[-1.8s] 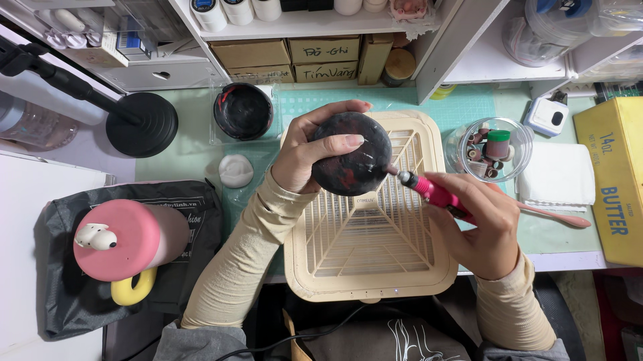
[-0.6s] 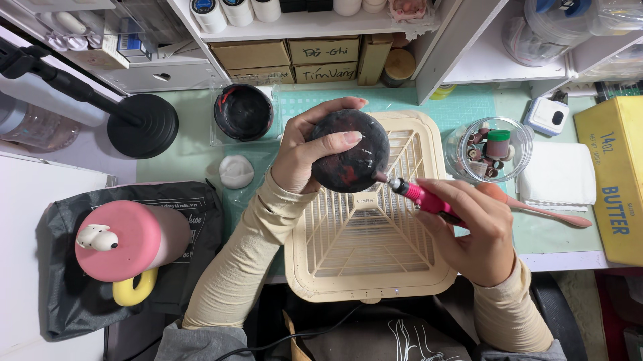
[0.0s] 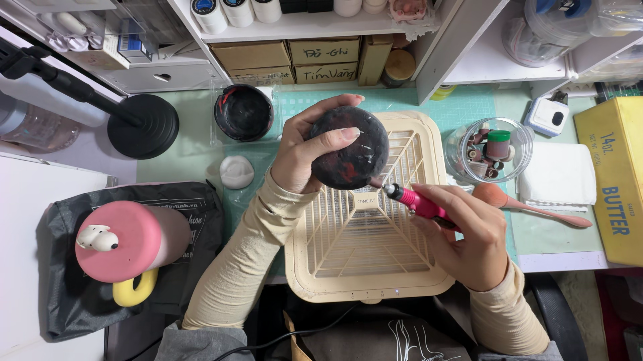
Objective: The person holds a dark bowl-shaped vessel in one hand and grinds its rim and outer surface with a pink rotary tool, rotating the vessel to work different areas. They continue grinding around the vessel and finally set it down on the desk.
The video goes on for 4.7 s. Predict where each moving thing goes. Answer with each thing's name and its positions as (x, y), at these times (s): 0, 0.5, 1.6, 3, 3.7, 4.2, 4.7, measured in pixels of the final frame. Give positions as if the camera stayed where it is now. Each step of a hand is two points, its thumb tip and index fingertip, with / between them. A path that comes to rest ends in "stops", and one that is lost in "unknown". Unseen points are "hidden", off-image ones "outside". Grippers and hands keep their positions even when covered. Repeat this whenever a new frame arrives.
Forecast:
dark bowl-shaped vessel with red marbling: (348, 148) (346, 145) (348, 146) (347, 148) (345, 147) (370, 153) (390, 157)
pink rotary tool: (422, 205) (419, 202) (423, 195) (423, 194) (428, 195) (456, 182) (457, 175)
left hand: (349, 136)/(360, 101) (347, 134)/(355, 99) (338, 120)/(357, 97) (336, 125)/(358, 101) (332, 124)/(356, 99) (354, 200)/(383, 107) (390, 179)/(390, 109)
right hand: (420, 212)/(422, 183) (414, 210)/(419, 180) (413, 204)/(419, 174) (410, 205)/(416, 176) (422, 201)/(427, 173) (479, 183)/(449, 143) (478, 169)/(451, 139)

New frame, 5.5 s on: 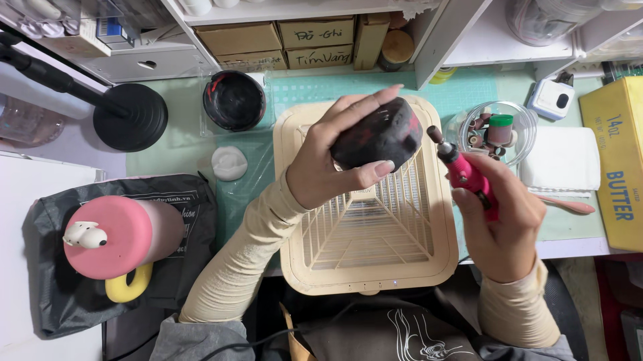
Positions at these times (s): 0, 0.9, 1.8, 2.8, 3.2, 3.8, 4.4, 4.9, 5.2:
dark bowl-shaped vessel with red marbling: (377, 136) (372, 133) (358, 149) stops
pink rotary tool: (468, 178) (445, 192) (441, 194) (439, 195) (433, 205) stops
left hand: (386, 172)/(390, 95) (383, 175)/(375, 87) (365, 184)/(361, 105) (370, 189)/(364, 106) (376, 209)/(362, 107) (371, 210)/(360, 108) (372, 211)/(361, 109) (370, 213)/(361, 110) (369, 216)/(362, 111)
right hand: (458, 185)/(468, 155) (439, 200)/(446, 169) (436, 203)/(445, 175) (432, 207)/(435, 177) (429, 211)/(433, 182) stops

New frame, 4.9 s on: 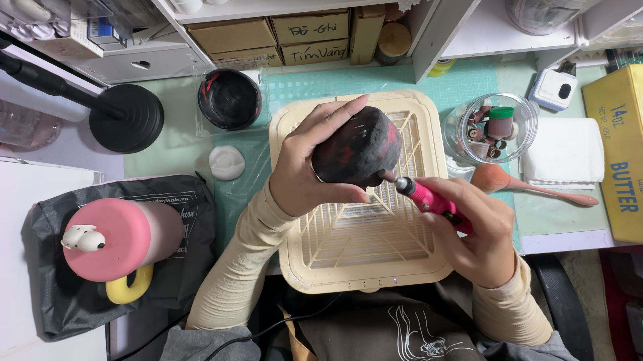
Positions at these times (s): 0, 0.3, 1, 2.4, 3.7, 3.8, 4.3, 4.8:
pink rotary tool: (430, 201) (432, 199) (425, 203) (442, 187) (432, 197) (434, 198) (517, 169) (487, 159)
left hand: (370, 210)/(359, 105) (368, 212)/(360, 106) (363, 213)/(357, 104) (362, 216)/(356, 107) (361, 219)/(359, 106) (363, 219)/(359, 108) (360, 211)/(352, 105) (366, 202)/(350, 94)
right hand: (428, 208)/(429, 177) (427, 206)/(431, 176) (419, 215)/(421, 180) (431, 202)/(434, 171) (426, 209)/(430, 178) (428, 209)/(434, 178) (506, 208)/(516, 148) (476, 231)/(493, 143)

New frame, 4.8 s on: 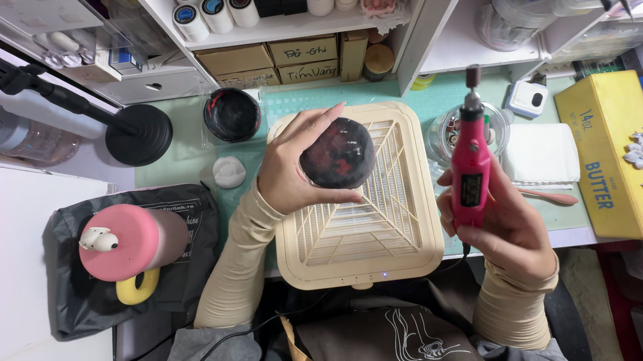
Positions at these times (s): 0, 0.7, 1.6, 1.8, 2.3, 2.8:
pink rotary tool: (470, 162) (448, 166) (467, 172) (468, 169) (464, 172) (437, 174)
left hand: (359, 205)/(340, 106) (351, 198)/(344, 124) (366, 200)/(355, 193) (378, 191)/(377, 181) (364, 172)/(371, 147) (334, 199)/(332, 185)
right hand: (464, 231)/(475, 147) (445, 232)/(454, 149) (461, 233)/(475, 147) (464, 233)/(479, 146) (459, 233)/(474, 158) (440, 224)/(449, 167)

